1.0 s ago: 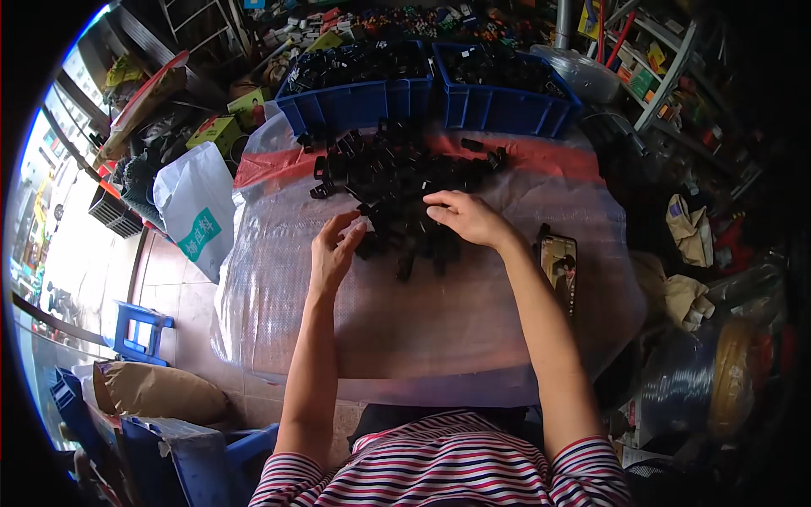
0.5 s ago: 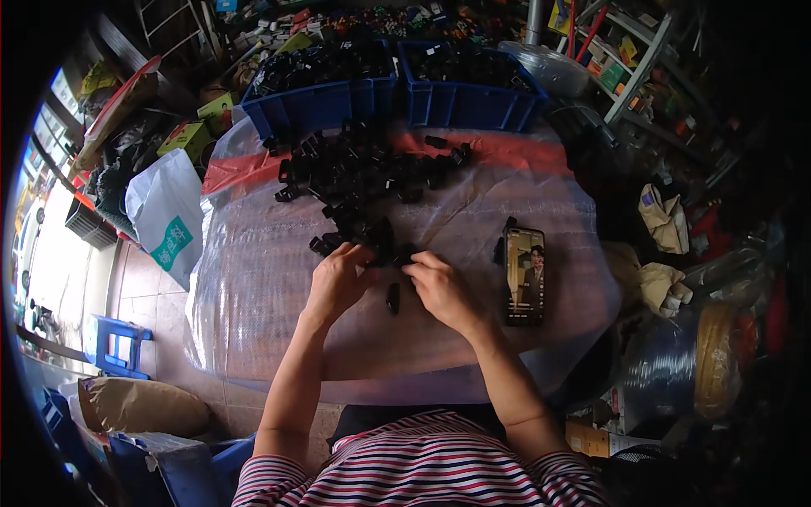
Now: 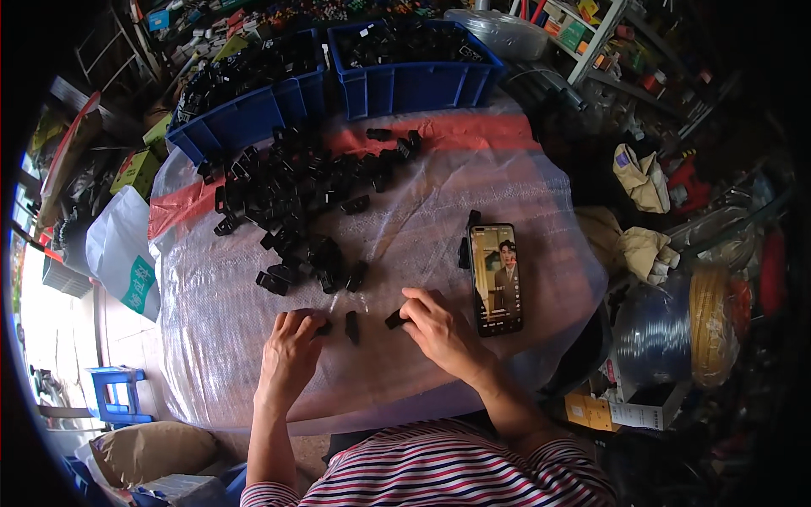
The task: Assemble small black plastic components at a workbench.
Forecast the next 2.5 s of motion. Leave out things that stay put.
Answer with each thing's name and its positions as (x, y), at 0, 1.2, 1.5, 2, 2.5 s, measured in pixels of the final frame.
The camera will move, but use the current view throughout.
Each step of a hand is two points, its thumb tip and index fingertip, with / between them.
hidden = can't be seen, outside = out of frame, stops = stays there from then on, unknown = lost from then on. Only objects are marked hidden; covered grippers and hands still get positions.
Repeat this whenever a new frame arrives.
small black plastic component: (323, 328) (350, 325) (337, 333) (354, 329) (340, 346)
small black plastic component: (395, 319) (375, 328) (364, 335) (374, 336) (362, 351)
left hand: (323, 340)/(320, 325) (353, 342)/(350, 303) (348, 346)/(345, 306) (354, 347)/(351, 301) (354, 357)/(342, 313)
right hand: (404, 326)/(408, 314) (378, 349)/(381, 318) (366, 354)/(369, 325) (372, 354)/(377, 323) (356, 365)/(354, 341)

